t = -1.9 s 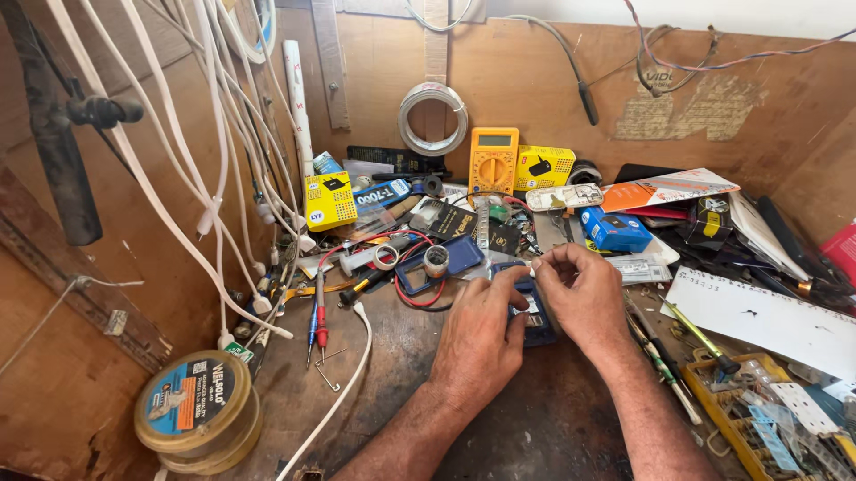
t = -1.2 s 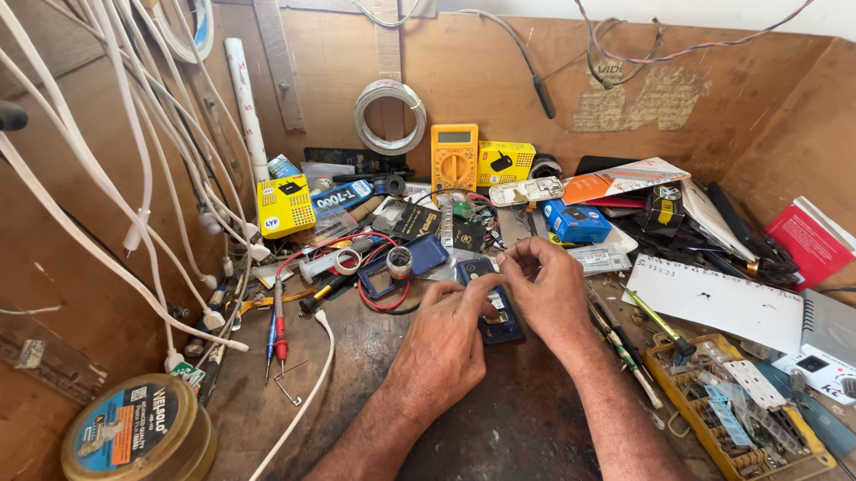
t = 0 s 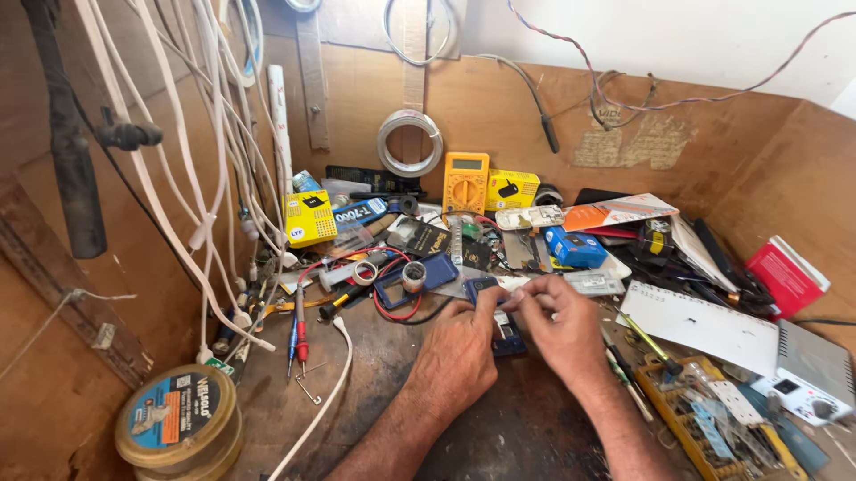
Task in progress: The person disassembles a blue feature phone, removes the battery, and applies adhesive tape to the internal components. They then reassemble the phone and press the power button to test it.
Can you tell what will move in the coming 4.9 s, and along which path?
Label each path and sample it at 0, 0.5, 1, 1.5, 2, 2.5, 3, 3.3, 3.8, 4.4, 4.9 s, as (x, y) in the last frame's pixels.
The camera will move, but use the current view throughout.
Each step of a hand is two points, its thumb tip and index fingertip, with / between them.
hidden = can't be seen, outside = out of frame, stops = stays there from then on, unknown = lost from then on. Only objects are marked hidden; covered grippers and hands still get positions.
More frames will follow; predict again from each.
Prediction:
small white chip-sized piece: (506, 302) (504, 311) (505, 310) (503, 313) (503, 312) (514, 305) (530, 293) (529, 293) (505, 306) (499, 312) (496, 312)
left hand: (479, 338)/(497, 295) (490, 338)/(496, 307) (494, 328)/(495, 288) (492, 330)/(494, 282) (492, 323)/(497, 290) (488, 327)/(489, 294) (487, 362)/(500, 319) (488, 361)/(501, 319) (487, 362)/(498, 328) stops
right hand: (519, 296)/(520, 295) (516, 306)/(521, 303) (518, 305)/(520, 303) (518, 305)/(522, 306) (519, 306)/(522, 305) (528, 298)/(529, 298) (532, 295)/(534, 297) (532, 294)/(533, 297) (508, 306)/(517, 305) (503, 310)/(511, 306) (502, 310)/(512, 306)

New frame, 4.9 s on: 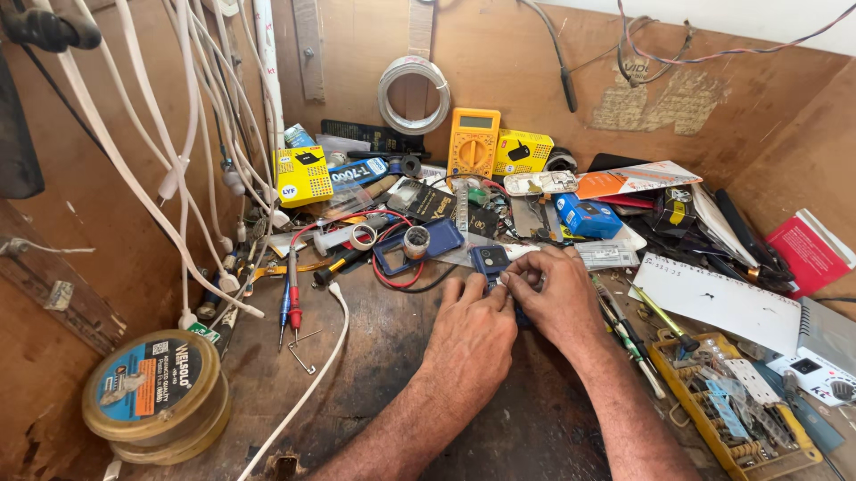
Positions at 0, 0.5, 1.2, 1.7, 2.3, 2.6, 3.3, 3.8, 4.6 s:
left hand: (495, 335)/(499, 298) (495, 334)/(499, 308) (494, 330)/(496, 315) (501, 328)/(499, 317) (494, 330)/(499, 308) (491, 328)/(500, 308) (490, 333)/(498, 312) (492, 331)/(501, 309) (491, 298)/(496, 269)
right hand: (506, 278)/(517, 275) (511, 278)/(528, 252) (517, 292)/(510, 279) (515, 297)/(513, 277) (523, 293)/(516, 278) (525, 294)/(518, 277) (531, 293)/(518, 276) (535, 301)/(523, 285) (538, 299)/(529, 286)

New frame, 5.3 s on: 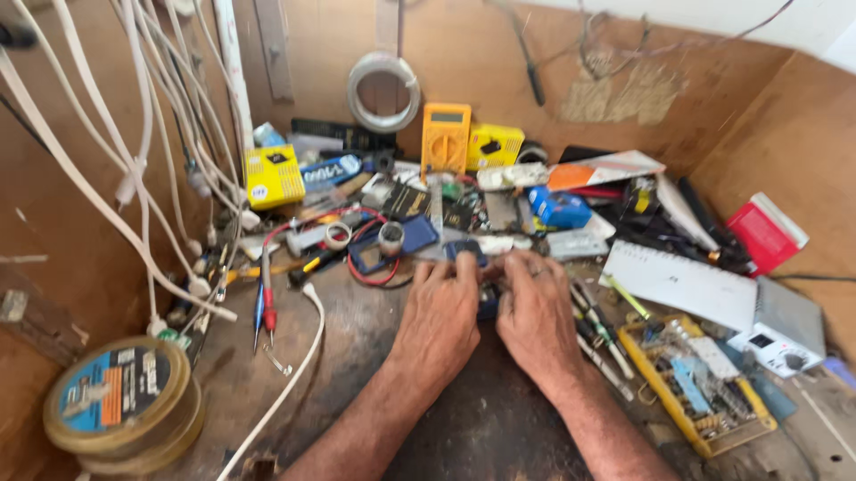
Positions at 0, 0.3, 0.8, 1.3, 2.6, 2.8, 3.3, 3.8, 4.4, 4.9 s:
blue feature phone: (483, 282) (483, 283) (479, 284) (481, 280) (476, 285) (476, 285) (476, 280) (470, 291) stops
left hand: (460, 305)/(468, 280) (463, 306)/(467, 280) (462, 309)/(468, 285) (461, 310)/(467, 285) (460, 315)/(467, 289) (460, 315)/(468, 289) (441, 274)/(443, 258) (453, 308)/(466, 253) (475, 310)/(443, 264) (484, 311)/(449, 269)
right hand: (511, 293)/(495, 274) (516, 294)/(500, 280) (517, 294)/(503, 287) (511, 293)/(496, 278) (496, 290)/(490, 266) (492, 292)/(490, 269) (464, 310)/(496, 266) (477, 314)/(494, 257) (490, 292)/(495, 268) (496, 290)/(497, 274)

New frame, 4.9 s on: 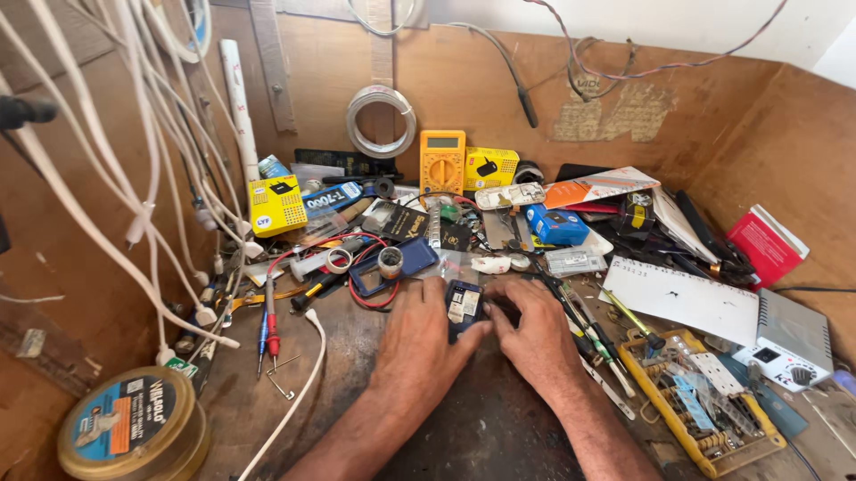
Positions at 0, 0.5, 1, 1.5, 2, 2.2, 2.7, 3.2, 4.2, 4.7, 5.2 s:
left hand: (480, 331)/(444, 290) (472, 344)/(459, 314) (467, 343)/(456, 317) (468, 345)/(457, 310) (476, 344)/(456, 326) (476, 344)/(458, 323) (471, 345)/(458, 319) stops
right hand: (491, 309)/(492, 293) (490, 309)/(492, 295) (501, 316)/(480, 296) (498, 312)/(482, 291) (514, 307)/(496, 283) (507, 310)/(486, 284) (494, 314)/(479, 290) (492, 318)/(477, 294) (491, 312)/(476, 289) (489, 315)/(475, 296) (490, 317)/(475, 298)

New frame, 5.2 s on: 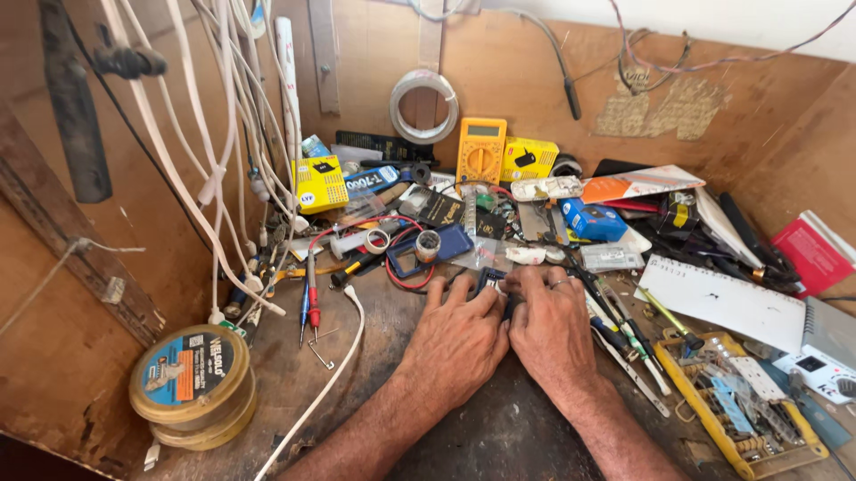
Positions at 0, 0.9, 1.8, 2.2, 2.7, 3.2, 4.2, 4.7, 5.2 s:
small jar with orange and blue label: (427, 246) (427, 246) (451, 249) (481, 278) (497, 270) (454, 250) (462, 254) stops
small whitish jar lid: (554, 254) (554, 254) (554, 254) (554, 254) (554, 254) (540, 250) (513, 242) (472, 257) (468, 254)
left hand: (506, 330)/(494, 305) (502, 322)/(498, 285) (467, 254)/(445, 234) (490, 273)/(480, 272) (459, 249)/(451, 238) (470, 261)/(455, 235) (464, 273)/(463, 238) (453, 276)/(464, 238) (448, 275)/(457, 232)
right hand: (527, 304)/(513, 284) (532, 301)/(519, 272) (517, 293)/(511, 267) (478, 304)/(489, 259) (495, 291)/(512, 260) (525, 266)/(533, 247) (510, 260)/(525, 236) (474, 279)/(474, 243) (468, 271)/(469, 239)

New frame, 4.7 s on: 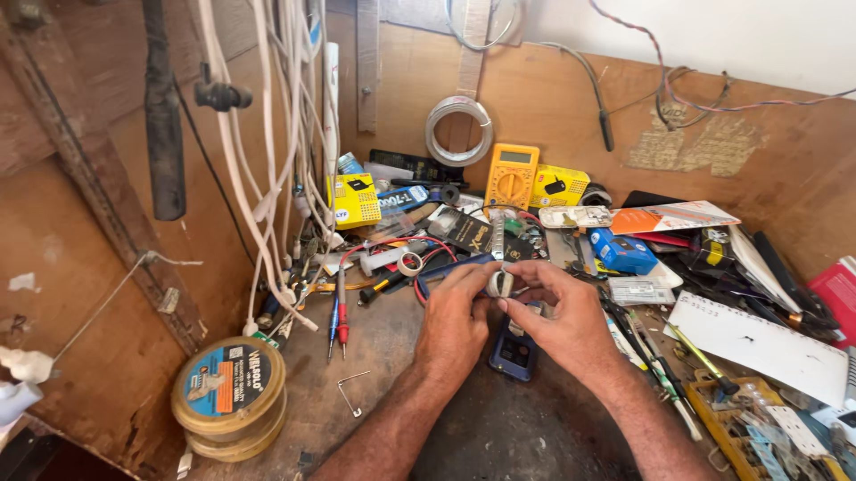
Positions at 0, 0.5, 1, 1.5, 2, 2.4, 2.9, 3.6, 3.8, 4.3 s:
small whitish jar lid: (504, 283) (501, 279) (504, 278) (499, 261) (505, 273) (510, 279) (521, 278) stops
left hand: (483, 300)/(496, 263) (477, 299)/(489, 256) (484, 297)/(495, 262) (500, 277)/(500, 247) (504, 284)/(509, 269) (502, 287)/(507, 269) (495, 290)/(494, 275) (499, 289)/(500, 271) stops
right hand: (504, 305)/(506, 268) (499, 297)/(502, 265) (502, 292)/(510, 267) (500, 300)/(517, 249) (510, 308)/(513, 258) (518, 302)/(513, 263) (519, 293)/(521, 267) (510, 292)/(518, 270) (510, 291)/(521, 266) (517, 283)/(524, 277)

